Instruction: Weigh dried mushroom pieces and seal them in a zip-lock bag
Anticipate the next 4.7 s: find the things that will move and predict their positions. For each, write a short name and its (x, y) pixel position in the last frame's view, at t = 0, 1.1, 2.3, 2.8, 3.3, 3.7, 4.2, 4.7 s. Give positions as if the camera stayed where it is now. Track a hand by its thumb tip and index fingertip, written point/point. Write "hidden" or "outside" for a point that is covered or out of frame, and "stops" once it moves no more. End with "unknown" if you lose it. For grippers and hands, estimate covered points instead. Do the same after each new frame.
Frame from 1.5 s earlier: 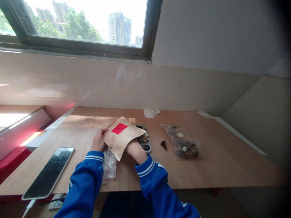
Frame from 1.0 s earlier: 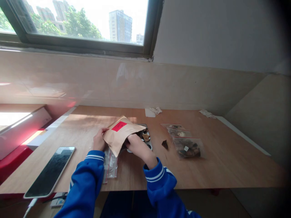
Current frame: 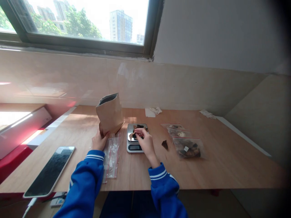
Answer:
left hand: (109, 132)/(103, 127) (109, 132)/(103, 126) (106, 132)/(100, 129) (105, 133)/(95, 127) (98, 133)/(92, 131) (103, 137)/(104, 135) (109, 159)/(107, 154) (104, 155)/(104, 150)
right hand: (137, 134)/(135, 131) (143, 134)/(141, 132) (149, 138)/(148, 134) (148, 138)/(148, 135) (151, 138)/(149, 133) (155, 138)/(152, 134) (156, 139)/(152, 136) (148, 143)/(145, 141)

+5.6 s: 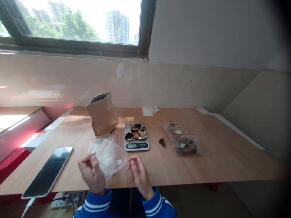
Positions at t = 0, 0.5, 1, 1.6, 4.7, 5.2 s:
clear zip-lock bag: (108, 157) (109, 142) (112, 141) (116, 139) hidden hidden
left hand: (93, 157)/(92, 155) (96, 140)/(95, 141) unknown
right hand: (132, 162)/(129, 161) (129, 139)/(127, 131) (139, 139)/(136, 135) (119, 137)/(114, 135) (131, 137)/(129, 134) (135, 135)/(130, 135)

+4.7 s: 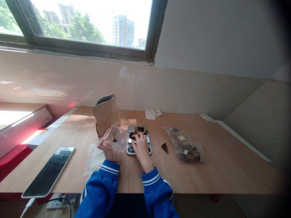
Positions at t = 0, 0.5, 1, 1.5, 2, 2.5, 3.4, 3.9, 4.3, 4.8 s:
small bunch of dark dried mushroom pieces: (132, 136) (134, 137) (118, 138) (113, 138) hidden hidden hidden hidden hidden hidden
handful of dried mushroom pieces: (140, 130) (140, 130) (140, 130) (140, 130) (139, 131) (139, 130) (120, 141) (121, 144) (121, 146) (118, 145)
right hand: (134, 140)/(132, 137) (138, 138)/(134, 138) (126, 137)/(120, 134) (115, 136)/(110, 133) (137, 132)/(137, 124) (138, 131)/(137, 130) (117, 145)/(115, 141) (117, 142)/(111, 142) (122, 126)/(119, 128) (131, 140)/(132, 134)

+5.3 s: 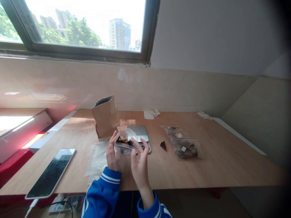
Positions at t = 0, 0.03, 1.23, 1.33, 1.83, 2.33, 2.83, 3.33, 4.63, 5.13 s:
clear zip-lock bag: (127, 142) (129, 142) (138, 158) (138, 158) (138, 155) (139, 157) (137, 158) stops
handful of dried mushroom pieces: (127, 144) (128, 144) (140, 160) (140, 160) (139, 160) (140, 161) (138, 160) stops
right hand: (134, 149)/(141, 139) (138, 149)/(142, 140) (156, 146)/(152, 145) (157, 146)/(152, 145) (155, 146)/(151, 143) (156, 147)/(152, 147) (154, 148)/(149, 147) (154, 148)/(152, 148) (151, 150)/(149, 148) (148, 151)/(146, 150)

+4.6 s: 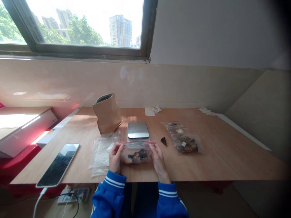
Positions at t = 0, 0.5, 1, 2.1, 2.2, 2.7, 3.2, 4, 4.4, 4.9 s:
left hand: (123, 146)/(124, 146) (125, 146)/(126, 145) (126, 147)/(127, 146) (128, 148)/(128, 147) (128, 148)/(129, 147) (131, 149)/(131, 148) (131, 149)/(131, 149) (134, 151)/(134, 149) stops
right hand: (151, 145)/(149, 143) (147, 146)/(146, 145) (149, 145)/(147, 145) (146, 147)/(145, 146) (146, 147)/(145, 146) (143, 149)/(141, 147) (142, 148)/(141, 146) (143, 148)/(140, 145) (138, 150)/(138, 149) (139, 149)/(137, 147)

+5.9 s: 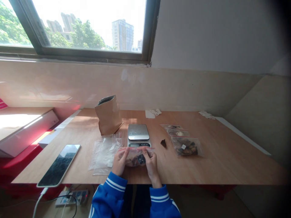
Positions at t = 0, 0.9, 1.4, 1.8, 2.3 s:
brown paper pouch: (109, 116) (109, 116) (109, 116) (109, 115) (116, 120)
clear zip-lock bag: (135, 157) (195, 160) (192, 157) stops
handful of dried mushroom pieces: (136, 160) (193, 165) (194, 162) (194, 159) (194, 159)
dark triangular mushroom piece: (164, 144) (164, 144) (164, 144) (163, 140) (159, 136)
left hand: (128, 148)/(134, 150) (115, 151)/(117, 146) (112, 145)/(110, 136) (111, 130)/(95, 122) (110, 133)/(108, 130)
right hand: (144, 148)/(138, 150) (199, 148)/(217, 145) (182, 146)/(187, 140) (163, 144)/(156, 142) (162, 138)/(156, 135)

